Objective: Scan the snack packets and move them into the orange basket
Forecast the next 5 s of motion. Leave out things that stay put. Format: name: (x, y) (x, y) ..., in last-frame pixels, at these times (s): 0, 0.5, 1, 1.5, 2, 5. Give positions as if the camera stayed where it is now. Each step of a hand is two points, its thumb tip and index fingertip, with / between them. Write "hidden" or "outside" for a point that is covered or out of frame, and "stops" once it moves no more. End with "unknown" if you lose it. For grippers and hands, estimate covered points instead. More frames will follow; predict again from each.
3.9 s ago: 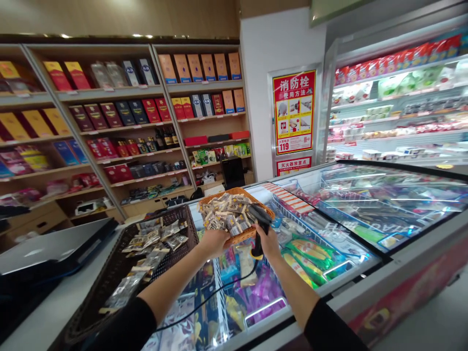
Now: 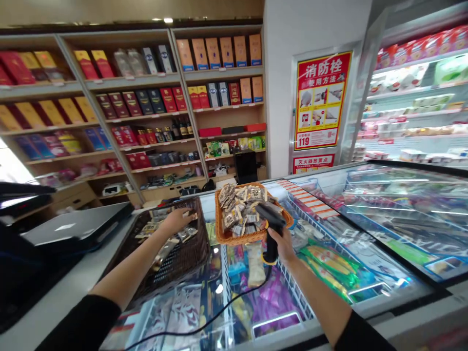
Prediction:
black corded barcode scanner: (272, 224) (234, 240) (233, 242) (229, 240) (226, 242) (224, 247)
beige snack packet: hidden hidden (182, 228) (195, 217) (195, 218) hidden
left hand: (196, 216)/(192, 211) (185, 235)/(175, 236) (186, 228)/(178, 231) (198, 219)/(197, 216) (198, 218)/(198, 216) (194, 224)/(195, 226)
right hand: (266, 227)/(262, 227) (228, 244)/(229, 240) (227, 246)/(228, 245) (224, 252)/(228, 257) (222, 255)/(226, 257) (219, 255)/(223, 257)

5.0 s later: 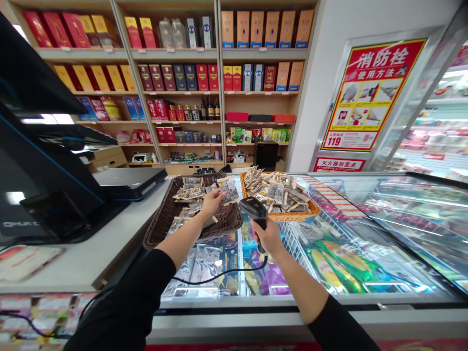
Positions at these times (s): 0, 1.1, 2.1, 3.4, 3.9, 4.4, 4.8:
black corded barcode scanner: (256, 214) (265, 212) (261, 211) (275, 207) (258, 220) (254, 216) (248, 217)
beige snack packet: hidden hidden hidden hidden (197, 206) (223, 192) (224, 190)
right hand: (252, 219)/(253, 223) (257, 218)/(255, 228) (255, 214)/(254, 226) (270, 207)/(267, 209) (254, 218)/(252, 220) (247, 221)/(247, 225) (242, 223)/(244, 229)

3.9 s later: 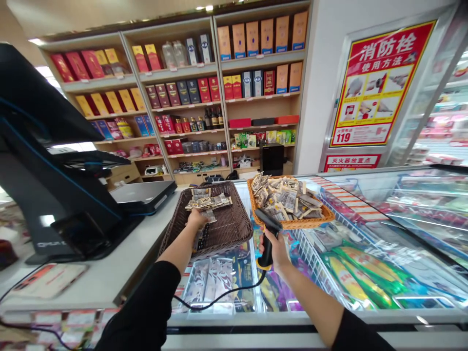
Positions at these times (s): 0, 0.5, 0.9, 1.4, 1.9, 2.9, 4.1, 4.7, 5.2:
black corded barcode scanner: (268, 230) (264, 226) (259, 228) (290, 214) (288, 215) (276, 221) (273, 222) (264, 224) (275, 220)
beige snack packet: (207, 216) (232, 202) (232, 200) (252, 191) hidden hidden hidden hidden hidden
left hand: (211, 220)/(202, 212) (229, 207)/(224, 193) (231, 206)/(220, 190) (251, 195)/(252, 190) (253, 193)/(251, 197) (225, 190)/(223, 194) (235, 204)/(232, 197) (236, 202)/(235, 198) (235, 201)/(236, 194)
right hand: (264, 228)/(263, 230) (257, 232)/(257, 236) (252, 235)/(255, 240) (283, 215)/(282, 217) (283, 214)/(281, 218) (271, 222)/(270, 224) (266, 226)/(265, 230) (258, 233)/(259, 243) (269, 225)/(266, 232)

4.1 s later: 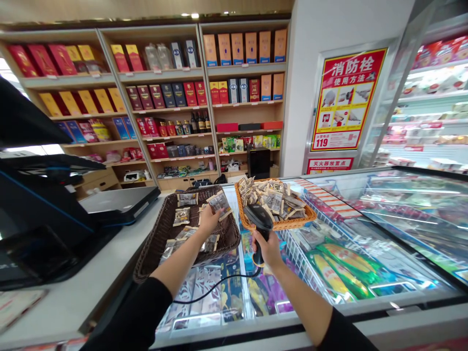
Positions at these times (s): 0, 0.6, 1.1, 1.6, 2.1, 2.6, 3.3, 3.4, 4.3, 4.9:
black corded barcode scanner: (260, 225) (251, 228) (261, 223) (282, 215) (272, 218) (272, 220) (257, 225) (252, 228) (267, 220) (284, 214)
beige snack packet: (219, 204) (224, 201) (223, 198) (248, 198) hidden hidden hidden hidden hidden hidden
beige snack packet: hidden hidden hidden (214, 206) (214, 206) (211, 209) (211, 210) (211, 210) (218, 202) (254, 193)
left hand: (223, 209)/(219, 202) (223, 207)/(222, 203) (222, 205)/(223, 199) (247, 208)/(252, 207) (208, 215)/(213, 205) (212, 216)/(202, 209) unknown
right hand: (253, 230)/(252, 234) (245, 237)/(246, 247) (256, 229)/(253, 235) (277, 215)/(274, 220) (267, 219)/(262, 224) (265, 221)/(263, 228) (250, 235)/(252, 246) (246, 238)/(248, 246) (261, 223)/(259, 227) (277, 214)/(275, 221)

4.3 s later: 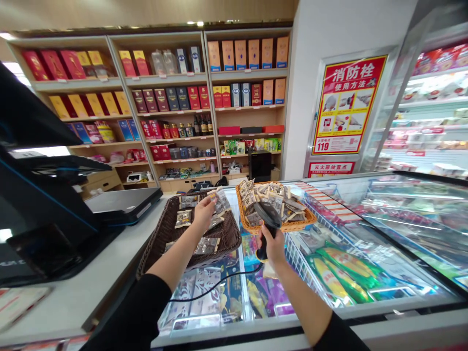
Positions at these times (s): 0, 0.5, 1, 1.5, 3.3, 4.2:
black corded barcode scanner: (268, 222) (284, 216) (274, 221) (271, 222) (285, 221) (264, 225)
beige snack packet: (220, 204) (255, 196) hidden hidden hidden hidden
beige snack packet: hidden (214, 219) (214, 221) (212, 225) (250, 193) hidden
left hand: (220, 198)/(218, 195) (252, 210)/(250, 207) (215, 228)/(213, 220) (213, 228)/(209, 223) (238, 200)/(246, 193) (206, 227)/(201, 224)
right hand: (261, 225)/(260, 229) (278, 216)/(276, 223) (269, 221)/(266, 227) (264, 225)/(262, 229) (282, 218)/(278, 219) (261, 225)/(258, 227)

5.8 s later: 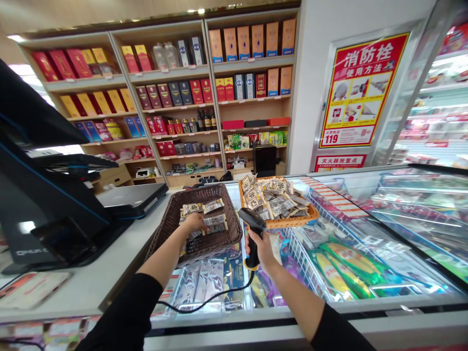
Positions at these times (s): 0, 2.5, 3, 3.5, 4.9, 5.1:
black corded barcode scanner: (254, 229) (280, 214) (280, 213) (264, 222) stops
beige snack packet: (214, 223) (249, 185) hidden hidden hidden hidden
left hand: (209, 231)/(203, 224) (249, 192)/(250, 191) unknown
right hand: (249, 230)/(247, 231) (277, 212)/(274, 221) (274, 212)/(271, 223) (257, 224)/(256, 229) (254, 229)/(254, 240) (254, 229)/(253, 237)

